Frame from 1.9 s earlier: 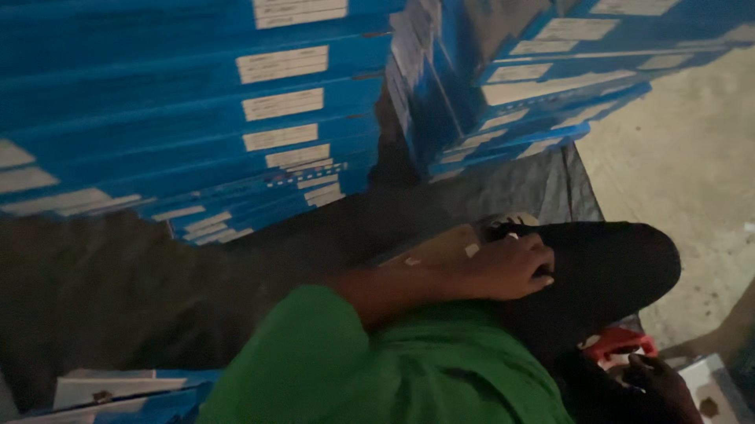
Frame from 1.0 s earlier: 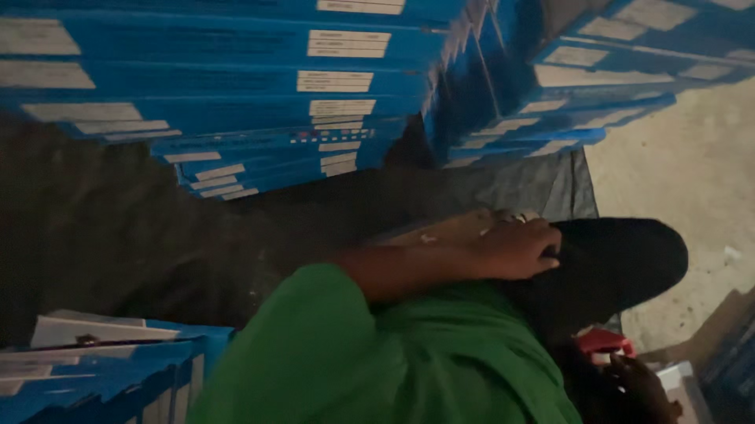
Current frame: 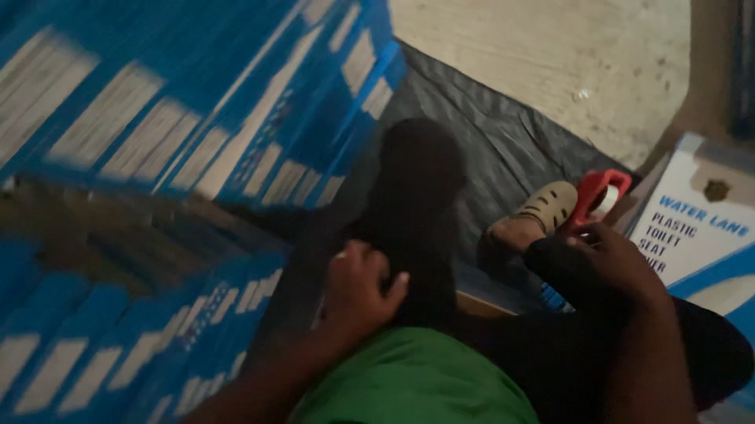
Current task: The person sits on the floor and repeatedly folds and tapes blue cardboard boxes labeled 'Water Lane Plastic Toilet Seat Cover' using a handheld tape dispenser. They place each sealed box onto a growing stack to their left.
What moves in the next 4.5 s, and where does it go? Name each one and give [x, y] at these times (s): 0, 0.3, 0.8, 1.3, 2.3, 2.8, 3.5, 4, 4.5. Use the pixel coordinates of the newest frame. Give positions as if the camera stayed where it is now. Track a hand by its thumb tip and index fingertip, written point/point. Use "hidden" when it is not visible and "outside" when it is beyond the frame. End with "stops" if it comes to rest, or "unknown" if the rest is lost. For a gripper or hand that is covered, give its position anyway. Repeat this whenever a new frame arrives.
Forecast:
left hand: [401, 278]/[379, 271] [366, 269]/[347, 266] [315, 309]/[294, 295] [318, 300]/[296, 271] [369, 265]/[338, 279] [376, 278]/[348, 291] [385, 279]/[357, 290] [397, 275]/[366, 287] [393, 264]/[365, 275]
right hand: [572, 241]/[578, 234] [581, 264]/[593, 252] [561, 334]/[565, 310] [576, 308]/[582, 285] [528, 230]/[533, 207] unknown

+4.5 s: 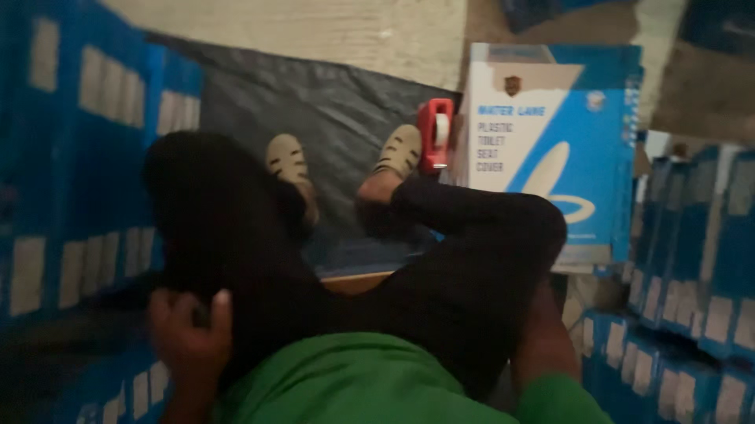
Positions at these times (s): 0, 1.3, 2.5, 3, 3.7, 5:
blue and white toilet seat cover box: [552, 153] [710, 157] [290, 79] [306, 50] [327, 37] [358, 36]
left hand: [223, 296]/[202, 319] [266, 229]/[251, 238] [34, 31]/[123, 51] outside outside [247, 37]/outside
right hand: [522, 235]/[539, 224] outside [352, 178]/[323, 144] [427, 27]/outside [388, 16]/outside [312, 16]/outside

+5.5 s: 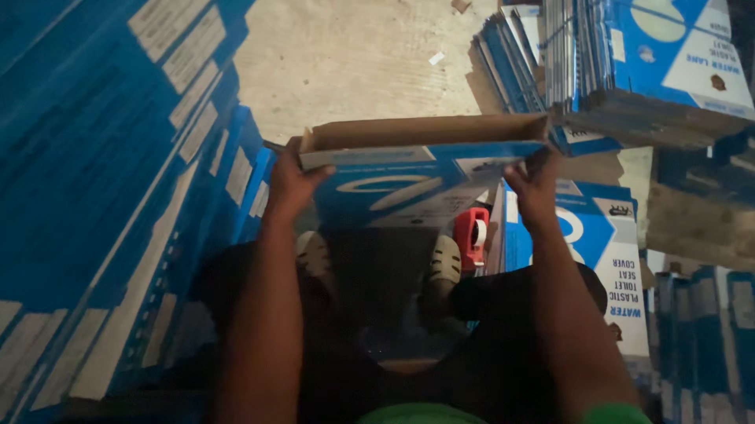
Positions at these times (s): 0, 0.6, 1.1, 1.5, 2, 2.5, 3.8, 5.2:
left hand: [333, 169]/[315, 140] [322, 161]/[308, 140] [315, 147]/[304, 145] [311, 136]/[282, 123] [377, 164]/[382, 136] [384, 190]/[399, 145] [390, 184]/[407, 135] [457, 168]/[468, 144]
right hand: [507, 174]/[544, 143] [508, 174]/[514, 154] [510, 163]/[525, 153] [493, 155]/[511, 134] [487, 156]/[502, 137] [485, 158]/[506, 136] [441, 182]/[453, 147] [514, 229]/[524, 223]

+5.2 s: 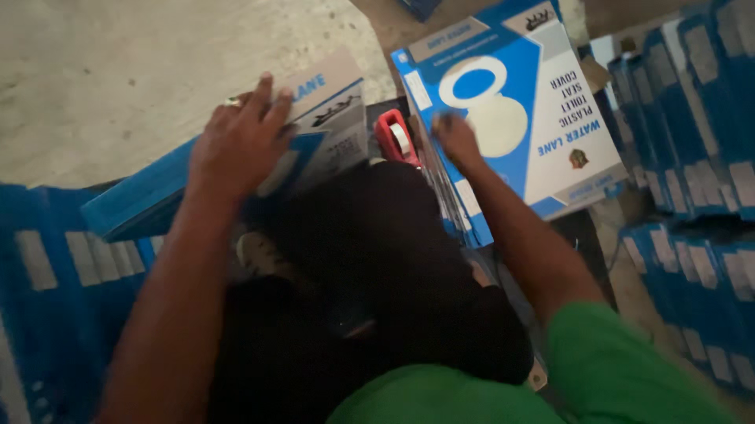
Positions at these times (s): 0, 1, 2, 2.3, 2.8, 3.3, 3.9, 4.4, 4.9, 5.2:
blue and white toilet seat cover box: [254, 153] [263, 143] [254, 146] [260, 140] [261, 144] [263, 149] [250, 167] [240, 173] [248, 175] [250, 173]
left hand: [291, 132]/[285, 96] [303, 139]/[293, 103] [297, 133]/[285, 101] [292, 132]/[280, 105] [288, 136]/[276, 113] [288, 136]/[278, 116] [297, 130]/[293, 103] [296, 140]/[291, 111] [300, 144]/[298, 115] [311, 149]/[296, 119]
right hand: [428, 129]/[437, 113] [409, 165]/[410, 156] [416, 163]/[414, 164] [416, 171]/[416, 170] [417, 171]/[418, 170] [410, 170]/[410, 177] [471, 104]/[463, 107] [358, 95]/[363, 105] [346, 96]/[354, 107] [358, 101]/[373, 110]

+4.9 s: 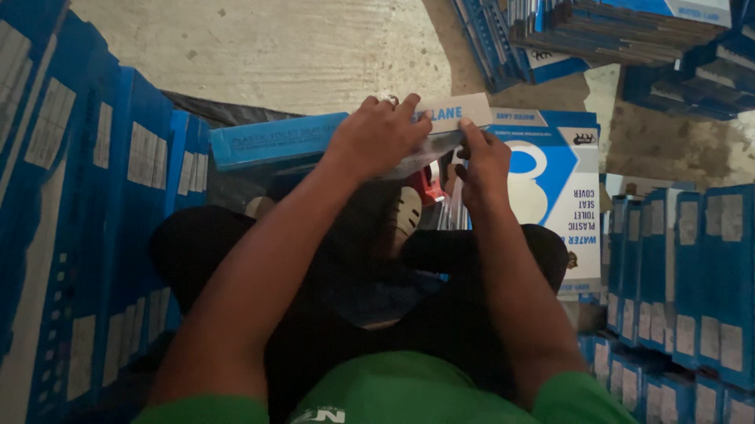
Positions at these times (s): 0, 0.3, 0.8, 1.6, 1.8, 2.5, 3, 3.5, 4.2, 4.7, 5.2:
blue and white toilet seat cover box: [352, 141] [349, 141] [351, 141] [355, 136] [356, 135] [377, 80] [380, 82] [380, 88] [379, 88] [365, 96] [365, 95]
left hand: [414, 138]/[424, 115] [423, 146]/[423, 118] [413, 142]/[425, 121] [394, 156]/[420, 114] [357, 140]/[381, 94] [348, 111]/[352, 70] [341, 121]/[343, 71] [344, 122]/[345, 76] [343, 122]/[349, 73] [326, 120]/[329, 75] [329, 113]/[339, 68]
right hand: [466, 120]/[461, 130] [463, 127]/[464, 140] [456, 151]/[480, 112] [458, 143]/[468, 93] [460, 115]/[465, 63] [465, 192]/[470, 176] [433, 193]/[450, 186] [434, 180]/[437, 182] [443, 180]/[443, 184] [440, 203]/[442, 205] [429, 201]/[427, 205]

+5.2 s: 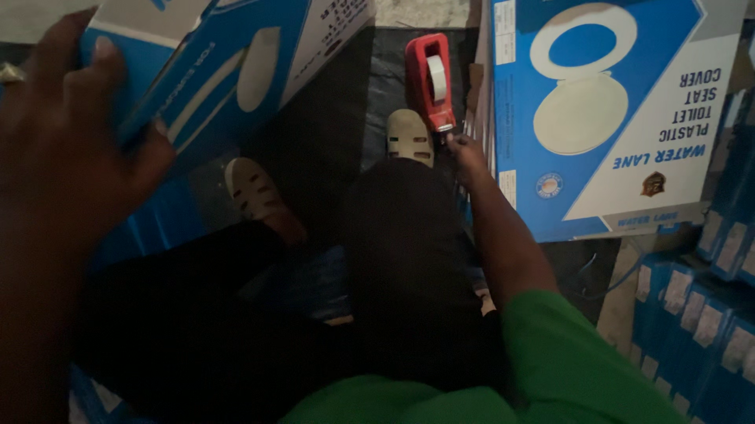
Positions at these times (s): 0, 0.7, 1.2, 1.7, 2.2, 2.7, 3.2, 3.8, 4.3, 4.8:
blue and white toilet seat cover box: [201, 71] [161, 91] [145, 81] [163, 82] [188, 80] [181, 94] [174, 100] [220, 84] [224, 98] [219, 107]
left hand: [150, 121]/[106, 52] [165, 141]/[120, 81] [152, 144]/[118, 89] [141, 145]/[128, 87] [162, 154]/[125, 85] [165, 146]/[117, 82] [154, 167]/[117, 80] [184, 167]/[125, 70] [195, 167]/[145, 79] [196, 165]/[151, 81]
right hand: [445, 136]/[445, 140] [334, 91]/[337, 77] [184, 81]/[210, 81] [204, 72]/[239, 82] [265, 99]/[295, 81] [181, 21]/outside [495, 117]/[494, 104] [444, 125]/[455, 112] [446, 113]/[453, 112] [447, 114]/[458, 120]

